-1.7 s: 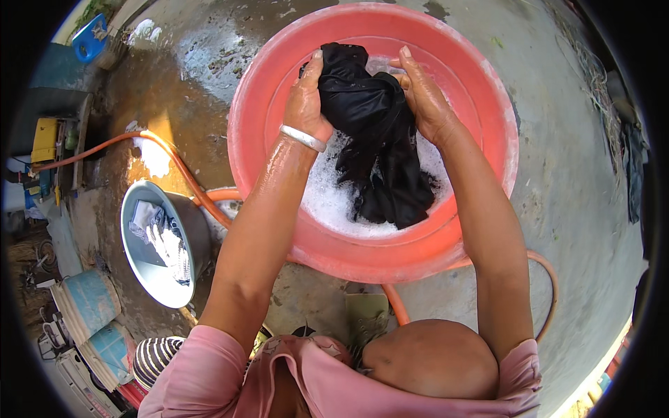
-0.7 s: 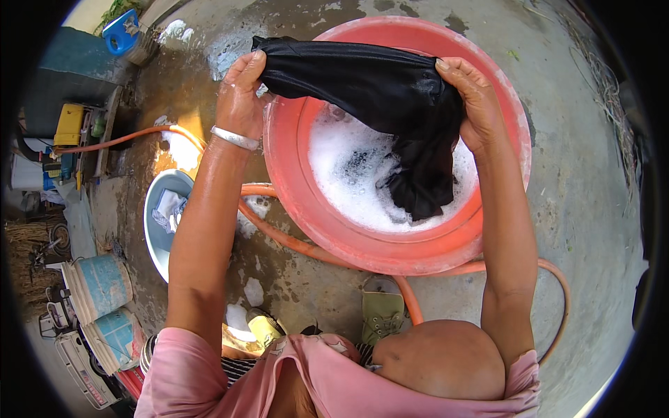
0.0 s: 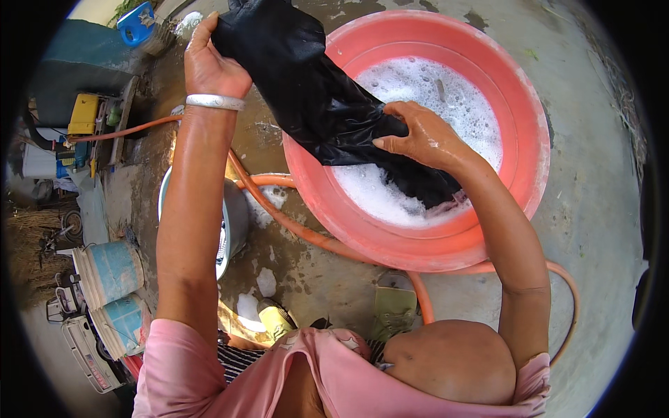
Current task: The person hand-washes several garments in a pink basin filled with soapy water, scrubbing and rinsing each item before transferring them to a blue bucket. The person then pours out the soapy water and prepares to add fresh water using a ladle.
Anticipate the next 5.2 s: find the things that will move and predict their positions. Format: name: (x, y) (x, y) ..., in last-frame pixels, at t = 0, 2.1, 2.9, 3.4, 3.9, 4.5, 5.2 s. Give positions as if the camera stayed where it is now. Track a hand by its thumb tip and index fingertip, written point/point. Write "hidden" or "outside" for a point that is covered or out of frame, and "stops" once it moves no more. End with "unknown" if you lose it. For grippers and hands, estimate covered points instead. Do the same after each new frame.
black garment: (329, 110) (370, 72) (372, 124) (405, 83) (407, 94) (426, 160) (422, 81)
left hand: (217, 15)/(234, 5) (294, 51)/(302, 47) (384, 170)/(387, 149) (430, 76)/(420, 40) (425, 14)/outside (386, 166)/(381, 142) (403, 139)/(380, 74)

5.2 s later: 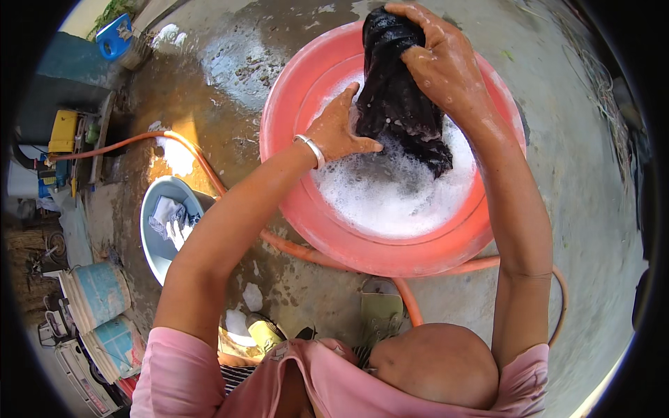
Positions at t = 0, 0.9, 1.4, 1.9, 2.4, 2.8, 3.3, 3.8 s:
black garment: (399, 94) (379, 107) (364, 137) (351, 140) (343, 149) (351, 157) (371, 149) (358, 180)
left hand: (381, 150)/(356, 85) (348, 117)/(349, 76) (348, 67)/(362, 54) (356, 49)/(341, 66) (344, 80)/(328, 81) (385, 91)/(345, 85) (308, 52)/(318, 56) (383, 99)/(375, 100)
right hand: (413, 51)/(394, 23) (486, 94)/(484, 66) (403, 59)/(341, 76) (368, 112)/(343, 110) (341, 138)/(344, 112) (350, 124)/(338, 115) (392, 121)/(355, 118) (353, 172)/(334, 159)

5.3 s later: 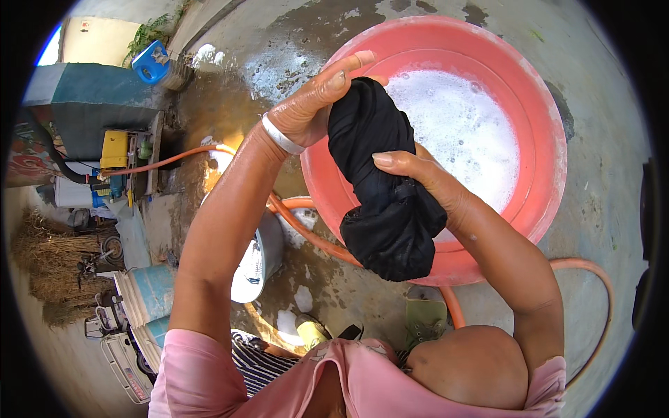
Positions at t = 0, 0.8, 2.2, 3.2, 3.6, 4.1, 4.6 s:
black garment: (383, 183) (376, 222) (434, 125) (347, 177) (465, 88) (326, 221) (333, 256)
left hand: (352, 74)/(381, 68) (406, 156)/(394, 143) (382, 118)/(428, 103) (414, 131)/(444, 138) (382, 118)/(439, 93) (381, 155)/(388, 149) (418, 187)/(421, 198)
right hand: (380, 156)/(364, 144) (355, 195)/(355, 172) (420, 97)/(427, 72) (378, 207)/(379, 156) (471, 58)/(476, 47) (367, 203)/(377, 192) (356, 280)/(353, 283)

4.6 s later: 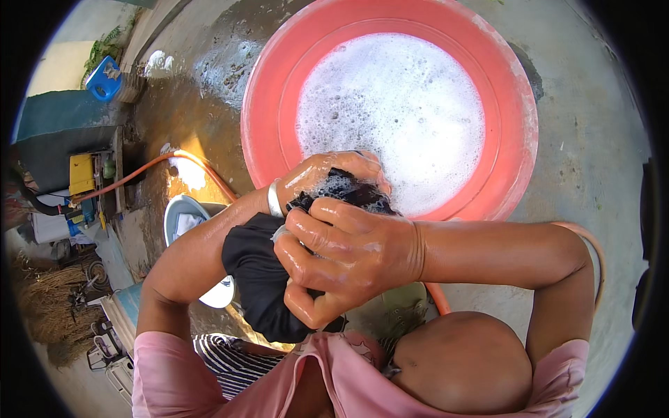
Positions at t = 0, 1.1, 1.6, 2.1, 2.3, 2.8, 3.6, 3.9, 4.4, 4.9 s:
black garment: (277, 256) (312, 239) (259, 261) (200, 269) (187, 247) stops
pink plastic basin: (389, 120) (389, 120) (389, 120) (389, 120) (389, 120) (390, 118) (324, 65) (341, 76) (372, 109) (363, 106)
left hand: (366, 167)/(371, 178) (389, 202)/(370, 212) (334, 195)/(320, 208) (198, 227)/(195, 226) (216, 227)/(207, 219) (290, 202)/(304, 206) (237, 152)/(262, 160) (246, 158)/(269, 165) (252, 162)/(277, 177) (234, 152)/(259, 154)
right hand: (307, 278)/(298, 284) (299, 285)/(290, 284) (276, 277)/(266, 284) (312, 207)/(277, 198) (474, 129)/(477, 99) (530, 146)/(521, 135) outside outside (527, 51)/(512, 48) (482, 4)/(460, 10)

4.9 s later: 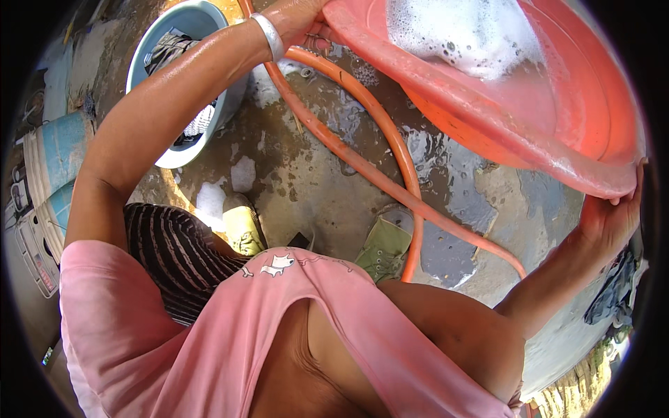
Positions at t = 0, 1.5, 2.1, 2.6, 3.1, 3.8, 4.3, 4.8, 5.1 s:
pink plastic basin: (497, 73) (501, 74) (495, 18) (494, 42) (500, 57) (480, 15) outside outside outside
left hand: outside/(359, 12) (378, 14)/(376, 41) outside/(348, 2) (349, 9)/(357, 32) (364, 2)/(371, 24) outside/(339, 14) (330, 9)/(326, 27) (331, 15)/(331, 30) (326, 21)/(324, 35)
right hand: (638, 171)/(629, 154) (594, 203)/(583, 179) unknown

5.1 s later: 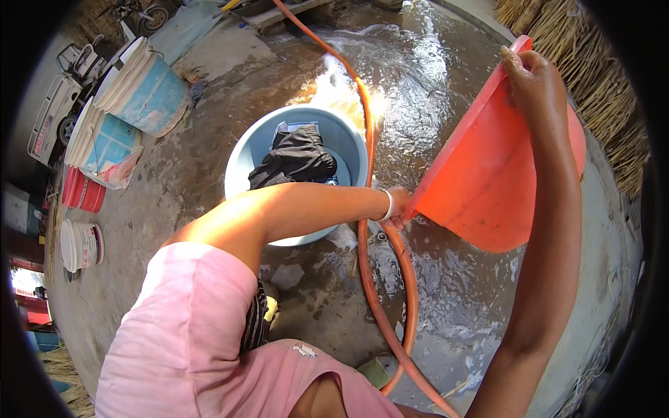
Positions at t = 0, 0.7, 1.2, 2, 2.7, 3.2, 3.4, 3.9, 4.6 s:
pink plastic basin: (494, 162) (501, 178) (508, 193) (507, 233) (497, 251) (480, 210) (470, 191) (471, 199) (402, 180)
left hand: (417, 208)/(410, 217) (419, 212)/(409, 221) (373, 179)/(371, 176) (337, 232)/(361, 199) (339, 231)/(362, 199) (275, 238)/(292, 223) (273, 244)/(289, 232) (287, 250)/(297, 241) (304, 255)/(311, 243)
right hand: (503, 48)/(510, 76) (526, 72)/(533, 95) (565, 184)/(571, 191) (562, 298)/(578, 294) (562, 312)/(559, 307) unknown

